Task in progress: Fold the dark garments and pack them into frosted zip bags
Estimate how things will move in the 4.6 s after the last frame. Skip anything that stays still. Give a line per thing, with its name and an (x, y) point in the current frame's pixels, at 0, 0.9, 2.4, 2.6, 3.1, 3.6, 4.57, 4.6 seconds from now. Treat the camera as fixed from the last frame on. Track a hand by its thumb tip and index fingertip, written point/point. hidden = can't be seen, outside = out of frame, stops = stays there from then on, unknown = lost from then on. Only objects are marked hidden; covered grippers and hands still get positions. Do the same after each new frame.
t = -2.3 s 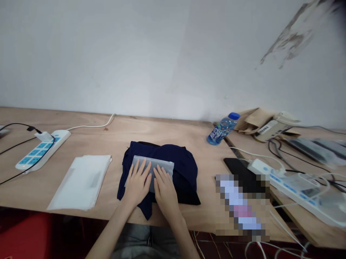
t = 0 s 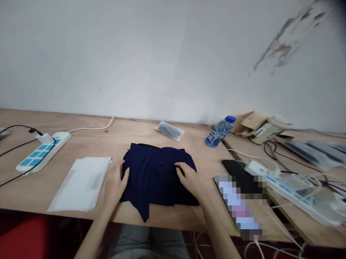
navy garment: (156, 176) (155, 174) (156, 173) (156, 172) (156, 175) (154, 185) stops
left hand: (128, 169)/(126, 161) (129, 142)/(127, 140) (127, 139)/(127, 137) (128, 139)/(128, 137) (119, 160)/(119, 157) (111, 191)/(114, 187) (164, 169)/(165, 173) (162, 169)/(163, 170)
right hand: (179, 168)/(174, 165) (178, 170)/(173, 167) (183, 151)/(179, 148) (184, 149)/(180, 146) (194, 174)/(189, 169) (197, 203)/(193, 194) (170, 175)/(167, 171) (169, 175)/(166, 170)

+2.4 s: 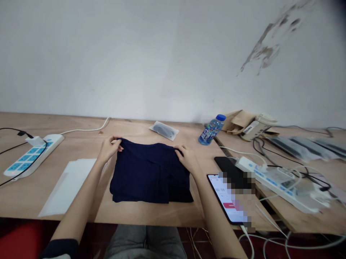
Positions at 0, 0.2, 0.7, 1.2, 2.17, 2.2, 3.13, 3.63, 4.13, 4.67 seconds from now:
navy garment: (151, 171) (151, 171) (149, 173) (148, 184) (144, 184) (146, 185) (143, 184) (151, 185) (135, 179) (141, 183)
left hand: (121, 139)/(122, 137) (123, 139)/(123, 137) (113, 160)/(113, 158) (106, 192)/(108, 187) (157, 167)/(159, 171) (156, 167)/(157, 169) (165, 173)/(159, 172) (163, 166)/(155, 171) (130, 159)/(129, 160) (134, 170)/(135, 170)
right hand: (177, 150)/(173, 147) (178, 148)/(174, 145) (187, 171)/(182, 166) (190, 198)/(187, 190) (163, 172)/(161, 169) (163, 173)/(160, 168) (170, 195)/(165, 187) (161, 195)/(167, 177) (129, 205)/(131, 185) (153, 176)/(155, 172)

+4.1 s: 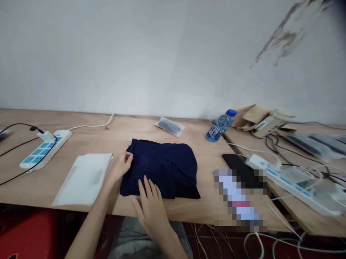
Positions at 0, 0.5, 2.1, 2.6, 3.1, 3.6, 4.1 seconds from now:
frosted zip bag: (84, 179) (84, 179) (83, 177) (99, 167) (128, 156) (151, 159) (154, 162)
navy garment: (142, 175) (147, 178) hidden hidden (165, 188) (162, 193) (165, 193)
left hand: (136, 155)/(135, 156) (140, 166)/(141, 166) (100, 179)/(100, 177) (102, 174)/(102, 166) (129, 169)/(139, 156) (149, 180)/(151, 163) (150, 187)/(160, 172)
right hand: (136, 199)/(138, 180) (159, 172)/(161, 168) unknown

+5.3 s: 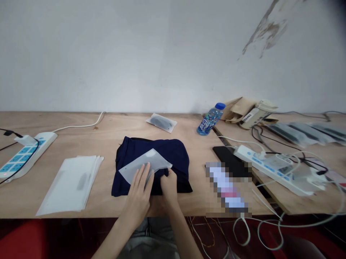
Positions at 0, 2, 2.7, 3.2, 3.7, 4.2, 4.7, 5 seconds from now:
frosted zip bag: (145, 167) (144, 168) (144, 174) (144, 174) (144, 175) (144, 174) (144, 174) (145, 171)
navy garment: (157, 178) (146, 171) hidden hidden hidden hidden hidden hidden
left hand: (141, 189)/(155, 172) (147, 185)/(155, 171) (167, 163)/(171, 166) (168, 159)/(171, 161) (167, 158)/(170, 159) (168, 158)/(171, 158) (167, 156)/(171, 157) (165, 151)/(168, 149)
right hand: (159, 169)/(156, 164) (140, 189)/(137, 172) (169, 173)/(167, 166) (167, 169)/(168, 162) (164, 169)/(167, 163) (167, 168)/(167, 162) (164, 168)/(164, 164) (159, 172)/(156, 170)

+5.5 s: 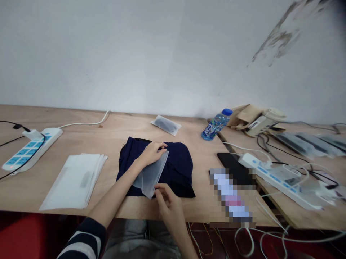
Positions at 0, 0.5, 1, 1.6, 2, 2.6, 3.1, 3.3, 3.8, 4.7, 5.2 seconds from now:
frosted zip bag: (151, 173) (149, 171) (158, 134) (150, 125) stops
navy garment: (172, 168) (172, 168) (172, 168) (172, 168) (154, 169) (157, 171) (157, 181) (157, 184) (165, 180) (157, 183) (155, 179)
left hand: (165, 149)/(168, 147) (128, 176)/(131, 165) (128, 183)/(131, 170) (131, 179)/(134, 171) (134, 141)/(138, 137) (126, 142)/(128, 141) (111, 199)/(116, 192) (118, 199)/(120, 189) (152, 178)/(158, 164) (175, 177)/(179, 177) (170, 168)/(170, 169)
right hand: (156, 190)/(154, 189) (155, 168)/(158, 164) (165, 132)/(166, 129) (163, 135)/(160, 135) (181, 145)/(177, 145) (187, 147)/(182, 145) (198, 197)/(194, 191) (198, 196)/(195, 187) (177, 171)/(176, 162) (192, 169)/(191, 171) (175, 172)/(171, 168)

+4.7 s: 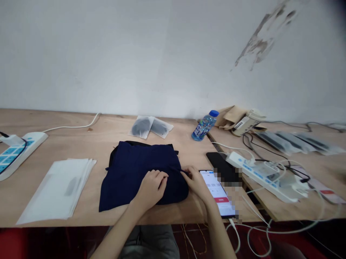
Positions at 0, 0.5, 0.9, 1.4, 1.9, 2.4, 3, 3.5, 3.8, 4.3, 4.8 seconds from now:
navy garment: (142, 187) (136, 184) (131, 185) (132, 185) (127, 187) (123, 187) (123, 189) (124, 189) (124, 190) (118, 185) (119, 187)
left hand: (165, 179)/(169, 179) (160, 169)/(160, 171) (157, 165)/(159, 164) (164, 170)/(162, 169) (142, 163)/(137, 168) (119, 172)/(119, 172) (136, 171)/(129, 174) unknown
right hand: (182, 170)/(182, 171) (164, 173)/(161, 170) (154, 192)/(148, 177) (169, 193)/(164, 190) (145, 197)/(147, 183) (127, 216)/(122, 196) (141, 181)/(142, 179) (139, 180)/(139, 181) (134, 193)/(140, 175) (114, 214)/(118, 185) (134, 188)/(130, 180)

